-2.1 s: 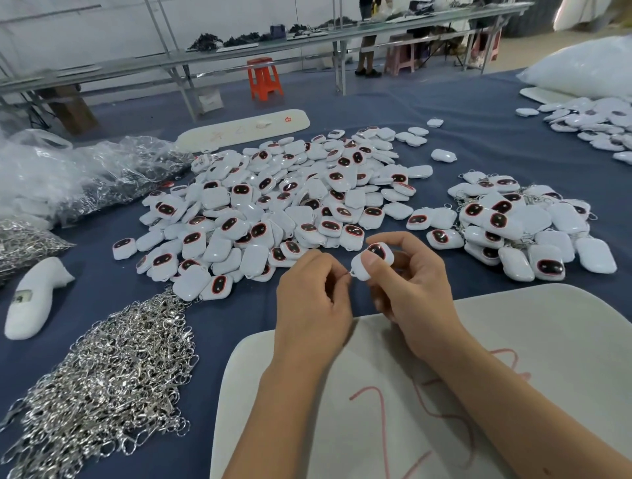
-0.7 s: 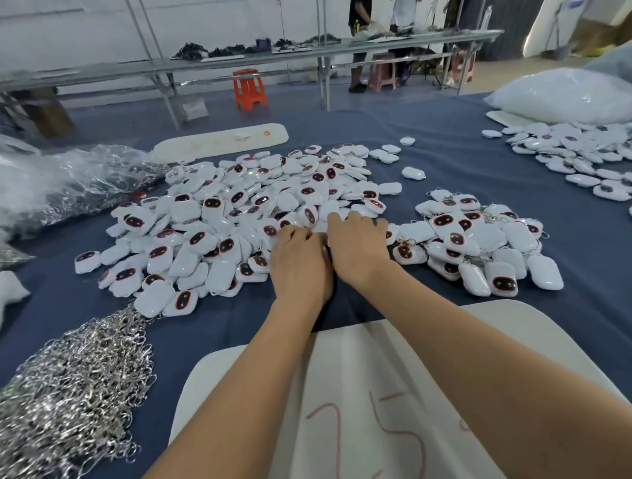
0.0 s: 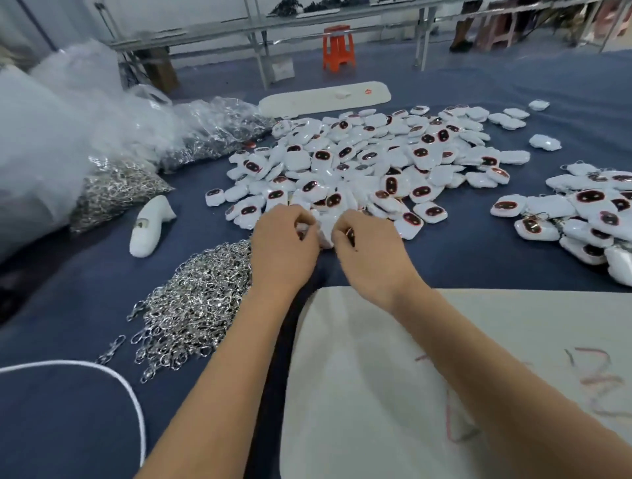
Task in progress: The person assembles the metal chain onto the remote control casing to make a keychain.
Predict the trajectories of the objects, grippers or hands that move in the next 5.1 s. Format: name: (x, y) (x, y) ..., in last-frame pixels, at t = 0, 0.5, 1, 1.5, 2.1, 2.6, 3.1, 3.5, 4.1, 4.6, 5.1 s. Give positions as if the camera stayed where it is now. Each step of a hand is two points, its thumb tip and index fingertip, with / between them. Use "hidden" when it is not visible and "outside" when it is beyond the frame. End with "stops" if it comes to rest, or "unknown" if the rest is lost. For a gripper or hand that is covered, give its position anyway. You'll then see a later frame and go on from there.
white remote casing with red-black button panel: (345, 235) (369, 232) (395, 229) (482, 248) (472, 256) (474, 253) (478, 253) (480, 251) (476, 256) (478, 255) (480, 251)
silver metal keychain clasp: hidden hidden (367, 217) (437, 236) (425, 250) (432, 255) (434, 255) (440, 255) (440, 255) (441, 249) (441, 246)
left hand: (312, 229)/(316, 225) (237, 246)/(248, 236) (359, 213)/(371, 236) (408, 238)/(416, 247) (414, 245)/(417, 241) (425, 250)/(429, 247) (426, 245)/(436, 246) (439, 250)/(436, 247) (432, 242)/(438, 245) (431, 234)/(438, 240) (425, 234)/(432, 243)
right hand: (341, 232)/(337, 237) (284, 289)/(283, 295) (374, 226)/(365, 215) (447, 239)/(451, 240) (432, 240)/(431, 251) (442, 244)/(438, 244) (443, 244)/(440, 237) (447, 244)/(444, 244) (444, 243)/(440, 247) (450, 237)/(447, 243) (455, 237)/(449, 242)

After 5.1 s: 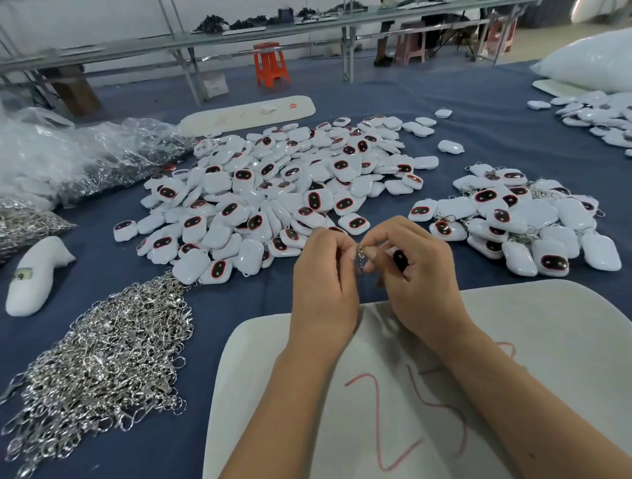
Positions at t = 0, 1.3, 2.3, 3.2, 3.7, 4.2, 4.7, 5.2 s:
white remote casing with red-black button panel: (397, 260) (397, 251) (398, 252) (401, 249) (380, 245) (390, 238) (378, 250) (374, 251)
silver metal keychain clasp: (360, 260) (370, 273) (375, 280) (379, 268) (370, 274) (371, 256) (352, 262) (355, 257)
left hand: (344, 249)/(351, 258) (355, 264)/(365, 273) (357, 269)/(367, 277) (370, 267)/(378, 263) (360, 267)/(363, 276) (363, 256)/(369, 256) (344, 258)/(347, 267) (339, 265)/(344, 276)
right hand: (374, 249)/(368, 255) (381, 238)/(390, 237) (382, 239)/(390, 237) (388, 228)/(394, 236) (373, 245)/(369, 225) (382, 231)/(386, 219) (355, 250)/(382, 243) (352, 254)/(377, 245)

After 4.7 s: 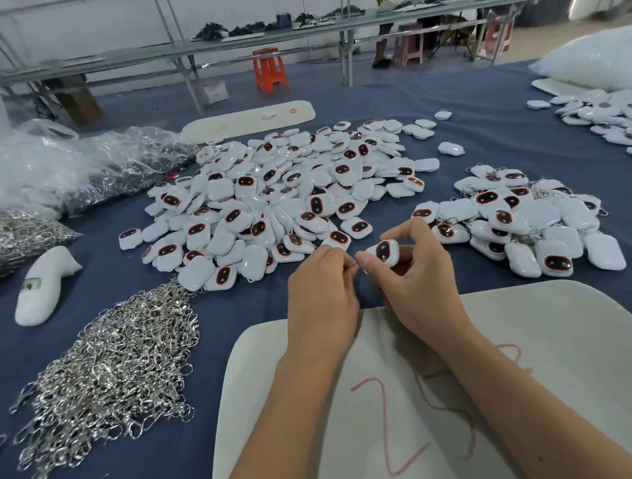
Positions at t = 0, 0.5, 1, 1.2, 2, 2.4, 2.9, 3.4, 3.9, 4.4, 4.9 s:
white remote casing with red-black button panel: (381, 254) (377, 255) (381, 241) (379, 242) (376, 240) (380, 237) (377, 245) (379, 245) (371, 253) (386, 240) (378, 246)
silver metal keychain clasp: (355, 266) (358, 261) (361, 256) (358, 262) (355, 258) (362, 258) (355, 263) (354, 254) (357, 253) (361, 253) (355, 262)
left hand: (348, 262)/(351, 271) (343, 269)/(348, 280) (357, 251)/(358, 246) (351, 251)/(352, 249) (347, 253)/(356, 245) (357, 248)/(362, 254) (343, 250)/(346, 259) (343, 255)/(347, 261) (343, 274)/(347, 277) (358, 256)/(356, 253) (348, 264)/(355, 267)
right hand: (359, 254)/(385, 246) (356, 258)/(380, 249) (379, 243)/(382, 230) (372, 246)/(380, 232) (375, 245)/(377, 229) (378, 244)/(380, 226) (373, 248)/(376, 236) (375, 245)/(376, 235) (360, 262)/(368, 245) (386, 239)/(382, 225) (376, 246)/(371, 233)

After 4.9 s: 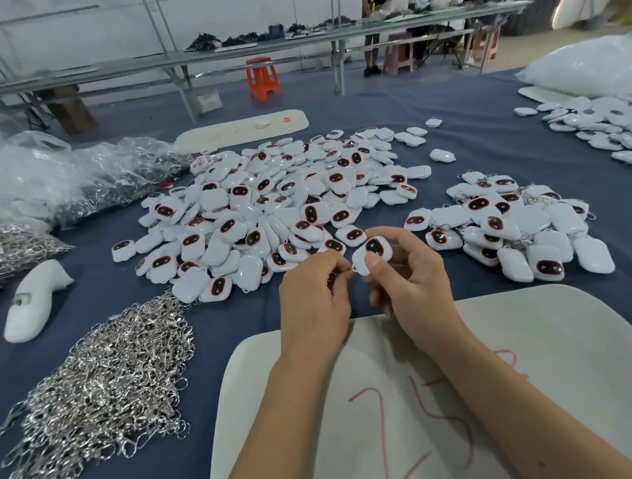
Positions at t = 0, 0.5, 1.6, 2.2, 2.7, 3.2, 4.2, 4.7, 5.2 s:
white remote casing with red-black button panel: (372, 255) (375, 252) (507, 243) stops
white remote casing with red-black button panel: (332, 248) (332, 248) (334, 260) (306, 271) (297, 276) (288, 283) (395, 279) stops
silver metal keychain clasp: (351, 271) (329, 275) hidden hidden hidden hidden hidden hidden hidden
silver metal keychain clasp: hidden hidden hidden hidden hidden (255, 282) (353, 282) (366, 276) (367, 280)
left hand: (343, 273)/(351, 275) (345, 269)/(348, 274) (318, 270)/(325, 259) (231, 311)/(229, 306) (164, 342)/(177, 337) (252, 280)/(252, 282) (351, 272)/(341, 267) (359, 274)/(359, 270) (363, 277)/(364, 278)
right hand: (370, 254)/(366, 242) (378, 247)/(371, 237) (339, 278)/(323, 243) (296, 269)/(308, 248) (190, 340)/(191, 329) (264, 284)/(261, 290) (359, 275)/(358, 286) (374, 269)/(369, 271) (375, 270)/(371, 273)

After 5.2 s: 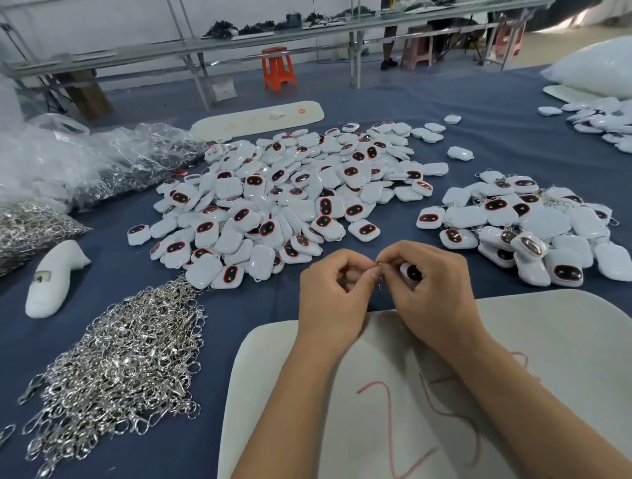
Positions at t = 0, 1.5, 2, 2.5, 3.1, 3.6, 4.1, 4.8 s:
silver metal keychain clasp: (379, 275) (377, 260) (371, 273) (373, 276) (373, 278) (374, 262) (377, 269) (373, 278)
left hand: (375, 271)/(376, 273) (374, 265)/(376, 266) (369, 268)/(375, 272) (363, 272)/(373, 275) (364, 272)/(372, 276) (368, 265)/(373, 270) (366, 263)/(372, 269) (360, 273)/(370, 279)
right hand: (387, 265)/(384, 268) (382, 262)/(378, 263) (382, 265)/(376, 269) (381, 267)/(375, 272) (381, 267)/(374, 271) (377, 264)/(368, 269) (385, 262)/(381, 269) (387, 256)/(382, 269)

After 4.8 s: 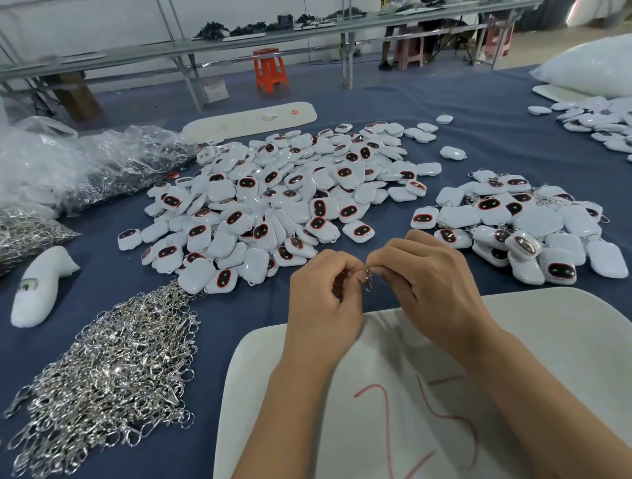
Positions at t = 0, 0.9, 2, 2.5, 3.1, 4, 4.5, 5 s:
silver metal keychain clasp: (368, 279) (377, 284) (378, 282) (379, 283) (377, 266) (374, 289) (369, 257) (368, 269)
left hand: (355, 275)/(365, 281) (362, 273)/(370, 281) (360, 277)/(371, 283) (360, 286)/(374, 286) (363, 260)/(368, 270) (365, 275)/(368, 284) (368, 264)/(366, 260) (360, 261)/(365, 267)
right hand: (382, 257)/(378, 270) (391, 244)/(395, 224) (399, 249)/(396, 236) (391, 255)/(389, 239) (395, 249)/(393, 238) (382, 260)/(383, 245) (387, 245)/(379, 236) (384, 250)/(381, 245)

